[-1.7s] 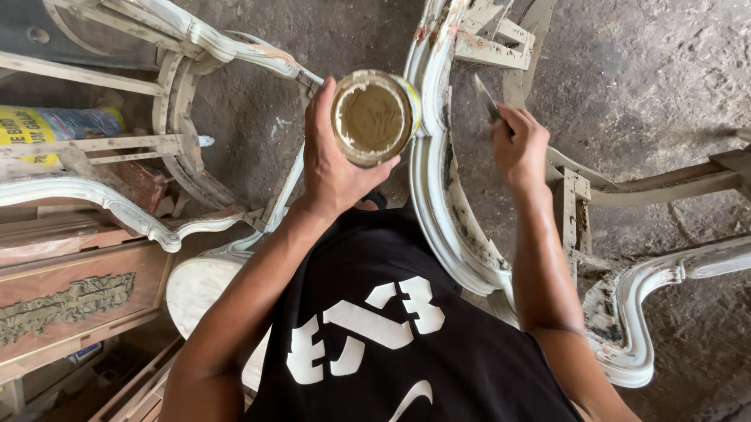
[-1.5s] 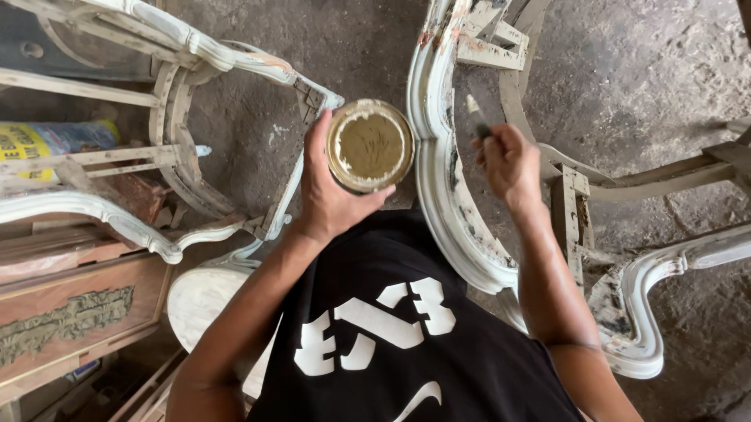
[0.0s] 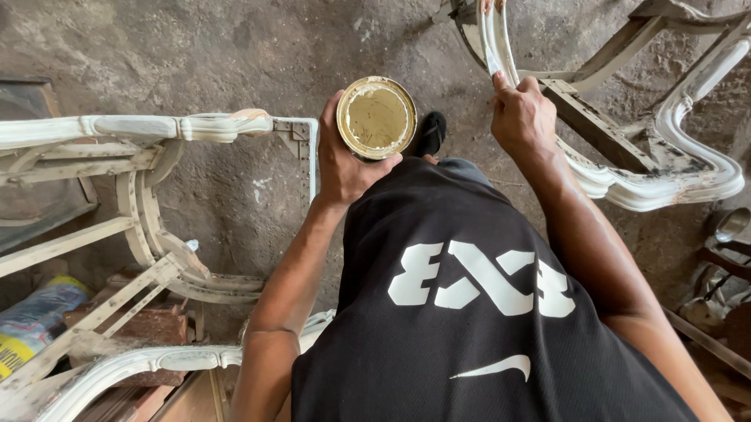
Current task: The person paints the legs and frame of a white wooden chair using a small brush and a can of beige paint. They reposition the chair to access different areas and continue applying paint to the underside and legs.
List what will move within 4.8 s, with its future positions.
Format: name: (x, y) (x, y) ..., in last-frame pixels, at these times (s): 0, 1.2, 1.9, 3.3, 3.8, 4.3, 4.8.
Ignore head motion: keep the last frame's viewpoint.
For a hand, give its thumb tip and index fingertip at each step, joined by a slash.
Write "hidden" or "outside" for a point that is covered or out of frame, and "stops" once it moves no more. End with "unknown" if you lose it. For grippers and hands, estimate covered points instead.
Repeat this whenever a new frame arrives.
open can of beige paint: (375, 118) (409, 140) (455, 149) (472, 197) (472, 221) (475, 216) (488, 211)
small dark-handled applicator blade: (496, 68) (550, 104) hidden (568, 85) (563, 69) (553, 79) (551, 70)
left hand: (397, 155)/(339, 95) (427, 173)/(380, 114) (458, 175)/(447, 120) (495, 211)/(440, 199) (497, 228)/(439, 230) (501, 223)/(445, 228) (511, 219)/(458, 220)
right hand: (497, 99)/(496, 75) (577, 128)/(555, 115) (459, 180)/(456, 166) (558, 89)/(534, 90) (553, 70)/(532, 66) (545, 80)/(524, 80) (548, 69)/(520, 79)

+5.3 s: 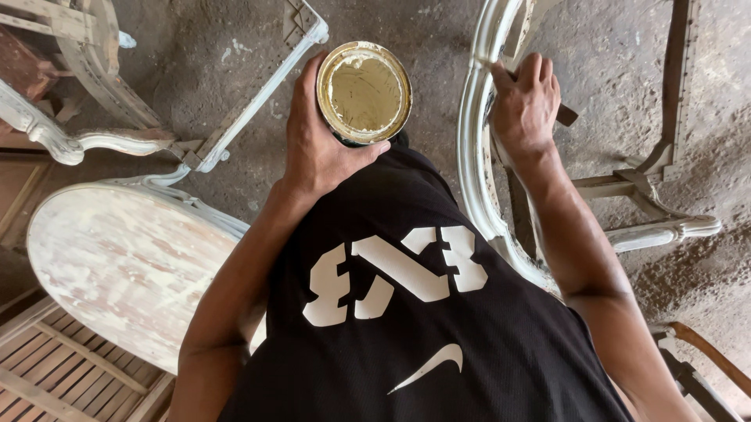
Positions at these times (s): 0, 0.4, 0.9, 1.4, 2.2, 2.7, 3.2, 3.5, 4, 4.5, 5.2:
open can of beige paint: (364, 93) (361, 90) (367, 89) (374, 87) (379, 81) (380, 84) (387, 82) (387, 84) (389, 84) (386, 82) (392, 79)
small dark-handled applicator blade: (514, 79) (512, 80) (490, 72) (516, 71) (510, 77) (522, 67) (518, 77) (504, 89) hidden hidden hidden
left hand: (386, 140)/(321, 56) (384, 136)/(316, 55) (388, 135)/(325, 51) (394, 134)/(333, 49) (398, 132)/(337, 44) (398, 132)/(338, 45) (403, 130)/(349, 44) (404, 130)/(348, 44) (406, 132)/(351, 45) (403, 130)/(348, 45) (408, 127)/(355, 39)
right hand: (508, 70)/(494, 61) (507, 79)/(494, 66) (504, 75)/(502, 78) (515, 71)/(504, 67) (507, 75)/(494, 67) (516, 67)/(502, 62) (508, 74)/(499, 67) (496, 83)/(495, 76) (528, 12)/(520, 5) (521, 80)/(521, 85) (506, 79)/(506, 82)

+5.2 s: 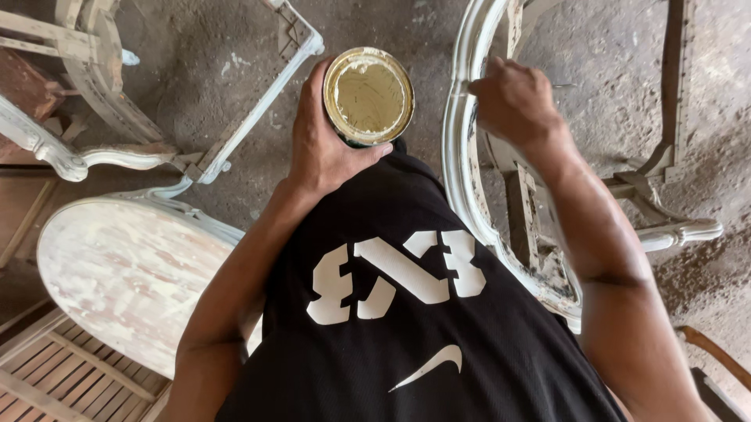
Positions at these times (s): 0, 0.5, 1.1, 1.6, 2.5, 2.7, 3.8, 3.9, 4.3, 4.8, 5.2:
open can of beige paint: (368, 96) (372, 95) (358, 89) outside outside outside outside outside outside outside outside
small dark-handled applicator blade: hidden (501, 37) (489, 90) (502, 47) (435, 83) (453, 91) outside outside outside outside outside
left hand: (388, 142)/(328, 60) (388, 142)/(332, 58) (379, 137)/(316, 46) (354, 43)/outside outside outside outside outside outside outside outside
right hand: (489, 89)/(491, 92) (508, 40)/(506, 47) (504, 105)/(498, 95) (510, 64)/(513, 38) (431, 105)/(442, 85) (441, 109)/(460, 93) outside outside outside outside outside

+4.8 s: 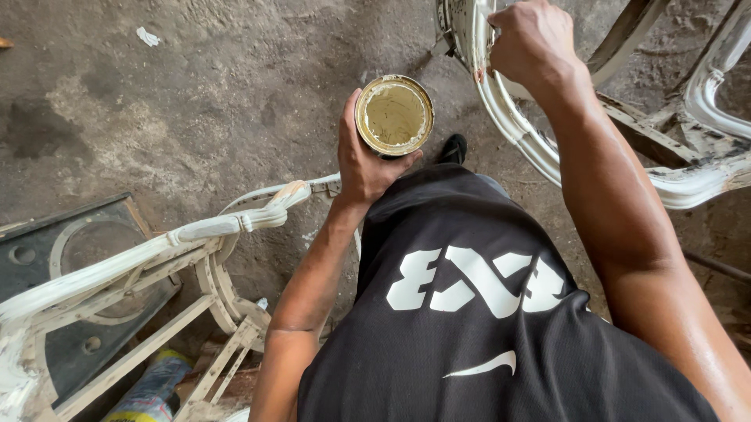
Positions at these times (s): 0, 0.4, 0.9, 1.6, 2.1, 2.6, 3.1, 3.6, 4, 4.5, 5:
open can of beige paint: (394, 115) (394, 115) (392, 117) (386, 123) (386, 126) (390, 130) (469, 146) (540, 218) (624, 278) (658, 248) (701, 211)
small dark-handled applicator blade: (490, 20) (494, 16) (496, 12) (500, 5) (505, 3) (506, 69) (513, 170) (591, 242) (649, 294) (688, 275) (737, 226)
left hand: (421, 151)/(356, 93) (418, 151)/(355, 93) (419, 151)/(352, 95) (413, 155)/(345, 103) (415, 157)/(345, 106) (417, 162)/(354, 107) (478, 188)/(451, 112) (541, 251)/(531, 193) (607, 295)/(633, 256) (643, 274)/(668, 227) (689, 245)/(712, 185)
right hand: (515, 44)/(495, 25) (503, 32)/(490, 14) (530, 17)/outside (514, 21)/outside (534, 15)/outside (524, 77)/(509, 64) (522, 188)/(518, 173) (601, 260)/(597, 244) (656, 307)/(661, 296) (701, 293)/(697, 280) outside/(750, 233)

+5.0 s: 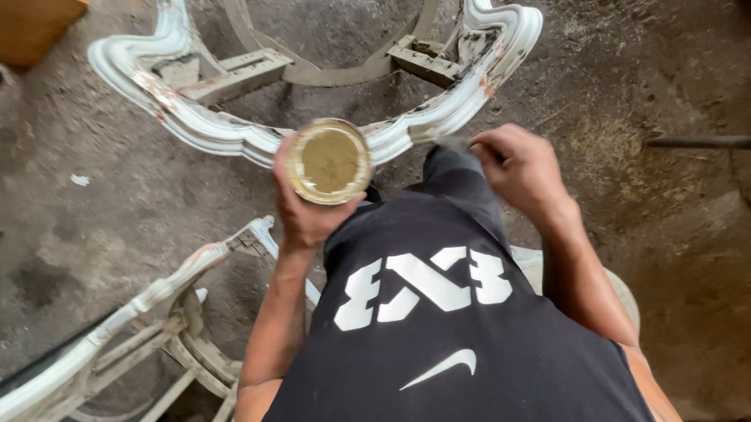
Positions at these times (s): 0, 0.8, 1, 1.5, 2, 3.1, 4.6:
open can of beige paint: (329, 162) (475, 119) (485, 151) (511, 195) (467, 155) (454, 114) (462, 115)
small dark-handled applicator blade: (455, 143) (529, 40) (504, 128) (528, 180) (508, 37) (491, 28) (498, 48)
left hand: (367, 194)/(296, 138) (495, 129)/(433, 117) (517, 144)/(453, 161) (533, 187)/(480, 220) (499, 130)/(453, 192) (483, 88)/(447, 156) (489, 91)/(451, 155)
right hand: (478, 151)/(474, 144) (552, 20)/(534, 25) (536, 103)/(512, 103) (536, 144)/(545, 147) (526, 3)/(515, 21) (499, 19)/(484, 41) (510, 20)/(493, 46)

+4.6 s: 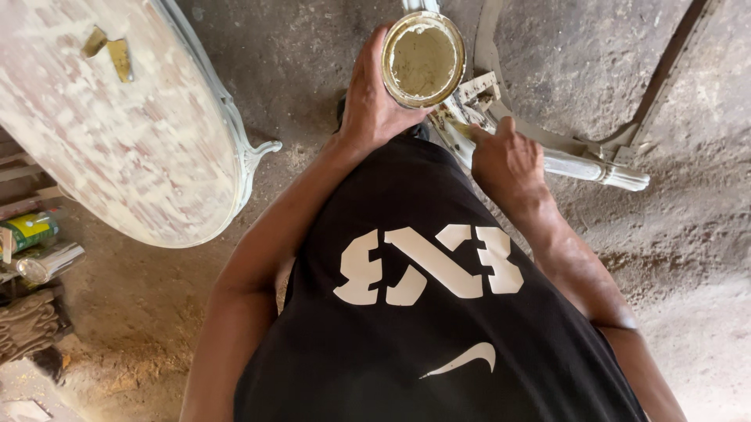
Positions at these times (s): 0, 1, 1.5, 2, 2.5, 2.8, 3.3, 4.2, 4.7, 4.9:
open can of beige paint: (422, 60) (423, 59) (416, 61) (428, 89) (412, 75) (407, 76) (397, 60) (400, 63) stops
small dark-handled applicator blade: (469, 129) (461, 134) (495, 122) (451, 103) (449, 106) (448, 108) (456, 140) (457, 131) (454, 128) (447, 127)
left hand: (435, 104)/(384, 26) (436, 102)/(385, 27) (436, 107)/(377, 32) (441, 121)/(421, 48) (425, 111)/(409, 47) (417, 109)/(386, 33) (408, 107)/(365, 13) (411, 106)/(368, 17) (410, 107)/(370, 17) (408, 113)/(369, 17)
right hand: (490, 141)/(473, 127) (477, 147)/(457, 128) (517, 127)/(494, 112) (491, 120)/(479, 108) (413, 114)/(418, 99) (481, 137)/(470, 130) (473, 166)/(466, 148) (469, 153)/(458, 135) (470, 153)/(452, 138) (468, 145)/(457, 136)

